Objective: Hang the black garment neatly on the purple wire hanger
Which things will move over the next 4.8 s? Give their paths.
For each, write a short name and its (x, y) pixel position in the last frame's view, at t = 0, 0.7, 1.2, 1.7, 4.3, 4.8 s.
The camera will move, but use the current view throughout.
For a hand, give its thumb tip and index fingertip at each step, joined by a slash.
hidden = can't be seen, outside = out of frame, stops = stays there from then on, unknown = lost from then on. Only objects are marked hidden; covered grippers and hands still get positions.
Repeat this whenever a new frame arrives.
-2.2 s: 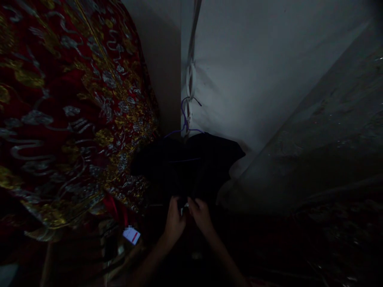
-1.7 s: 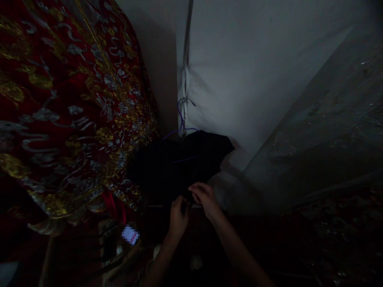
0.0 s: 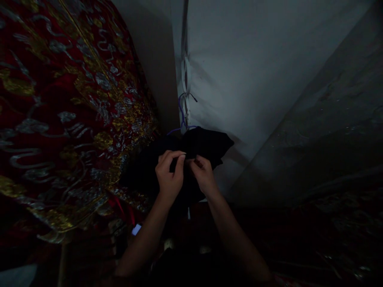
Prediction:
black garment: (183, 167) (178, 172) (192, 164) (193, 182) (198, 175) (181, 185)
purple wire hanger: (181, 129) (181, 129) (181, 129) (181, 129) (182, 130) (163, 150)
left hand: (184, 155)/(186, 156) (129, 167)/(131, 168) (141, 169)/(142, 168) unknown
right hand: (188, 160)/(187, 163) (187, 178)/(189, 182) (200, 187)/(202, 191) (186, 193)/(187, 188) (241, 137)/(229, 140) (236, 161)/(210, 181)

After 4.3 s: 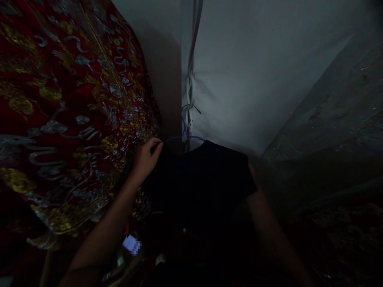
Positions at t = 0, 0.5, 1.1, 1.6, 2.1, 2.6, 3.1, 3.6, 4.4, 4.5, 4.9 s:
black garment: (197, 183) (181, 193) (184, 229) (201, 181) (196, 178) (190, 168) (188, 169) (190, 170) (185, 170) (185, 173) (191, 168)
purple wire hanger: (186, 140) (165, 157) (203, 178) (209, 124) (190, 139) (192, 136) stops
left hand: (162, 144)/(164, 143) (160, 151)/(164, 149) (213, 171)/(206, 167) (142, 158)/(137, 144) (174, 186)/(169, 180) (187, 172)/(186, 173) (187, 180)/(184, 181) (201, 181)/(199, 176) (186, 201)/(188, 200) (182, 200)/(183, 201) (182, 176)/(177, 166)
right hand: (239, 149)/(228, 151) (235, 171)/(209, 190) (224, 173)/(224, 176) (250, 142)/(249, 143) (234, 156)/(234, 157) (196, 181)/(195, 188) (186, 176)/(186, 180) (204, 192)/(204, 205) (192, 170)/(191, 182) (207, 146)/(204, 161) (187, 163)/(188, 171)

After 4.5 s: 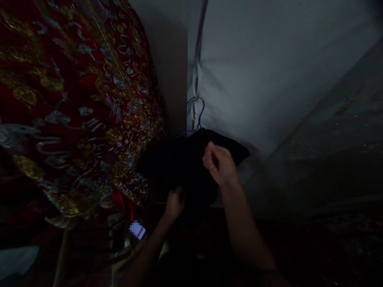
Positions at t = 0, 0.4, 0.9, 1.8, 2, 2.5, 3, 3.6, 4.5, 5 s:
black garment: (189, 167) (194, 162) (193, 163) (194, 170) (194, 173) (191, 169) (197, 167) (207, 217) (184, 182) (200, 173)
purple wire hanger: (196, 130) (196, 130) (196, 130) (196, 130) (196, 130) (196, 130) (196, 130) (196, 130) (203, 143) (199, 136)
left hand: (185, 193)/(186, 194) (185, 170)/(181, 160) (185, 150)/(183, 144) (199, 160)/(202, 160) (197, 157)/(198, 156) (195, 150)/(194, 151) (149, 168)/(151, 174) (203, 202)/(203, 194) (168, 149)/(176, 142) (170, 137)/(171, 136)
right hand: (211, 141)/(208, 157) (191, 157)/(191, 166) (196, 159)/(194, 163) (202, 149)/(201, 162) (201, 152)/(201, 161) (196, 152)/(197, 159) (199, 178)/(200, 186) (208, 192)/(201, 191) (205, 163)/(203, 164) (252, 154)/(252, 160)

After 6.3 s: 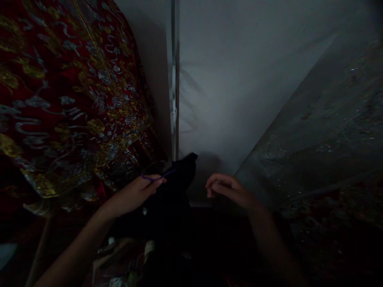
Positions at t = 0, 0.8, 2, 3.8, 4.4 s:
black garment: (166, 195) (169, 166) (174, 164) (179, 167) (177, 204)
purple wire hanger: (160, 176) (167, 128) (163, 133) stops
left hand: (165, 180)/(168, 180) (174, 123)/(170, 133) (179, 195)/(180, 198) (145, 169)/(146, 166) (177, 201)/(174, 205)
right hand: (211, 186)/(207, 188) (174, 172)/(174, 186) (180, 172)/(180, 178) (179, 179)/(178, 181) (185, 159)/(181, 154)

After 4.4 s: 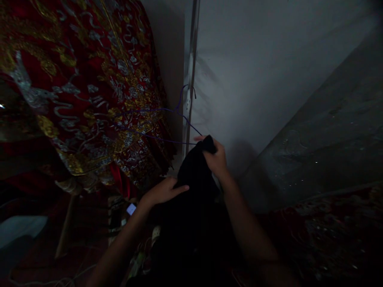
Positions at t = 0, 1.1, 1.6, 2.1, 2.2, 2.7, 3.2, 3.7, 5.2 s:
black garment: (189, 191) (188, 158) (198, 162) (196, 155) (188, 157) (179, 178) (176, 153) (176, 157) (172, 144)
purple wire hanger: (174, 124) (189, 121) (186, 122) (172, 112) (162, 125) (172, 140) (182, 109) stops
left hand: (188, 189)/(185, 193) (162, 131)/(168, 128) (168, 125)/(173, 121) (161, 130)/(164, 120) (164, 130)/(165, 124) (190, 149)/(193, 141) (150, 150)/(149, 147) (159, 162)/(157, 160) (155, 121)/(156, 122)
right hand: (198, 149)/(194, 145) (232, 138)/(240, 126) unknown

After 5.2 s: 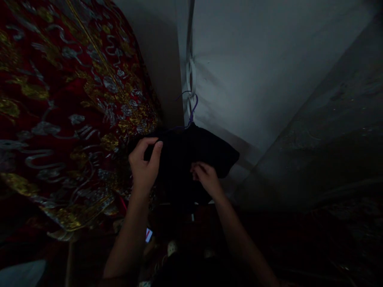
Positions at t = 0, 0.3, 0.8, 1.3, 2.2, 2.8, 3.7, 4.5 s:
black garment: (183, 163) (185, 168) (189, 171) (186, 161) (197, 162) (200, 165) (186, 172) (210, 221)
purple wire hanger: (189, 126) (189, 126) (189, 126) (189, 126) (189, 126) (187, 150) (176, 156) (190, 146)
left hand: (160, 143)/(161, 143) (180, 152)/(182, 151) (183, 149)/(185, 149) (154, 147)/(155, 146) (156, 167)/(156, 171) (146, 180)/(153, 181) (149, 185)/(151, 183) (193, 182)/(191, 182)
right hand: (191, 161)/(191, 170) (187, 149)/(186, 157) (189, 153)/(192, 161) (196, 157)/(197, 167) (198, 168)/(200, 177) (200, 180)/(198, 171) (186, 175)/(192, 160) (207, 186)/(198, 197)

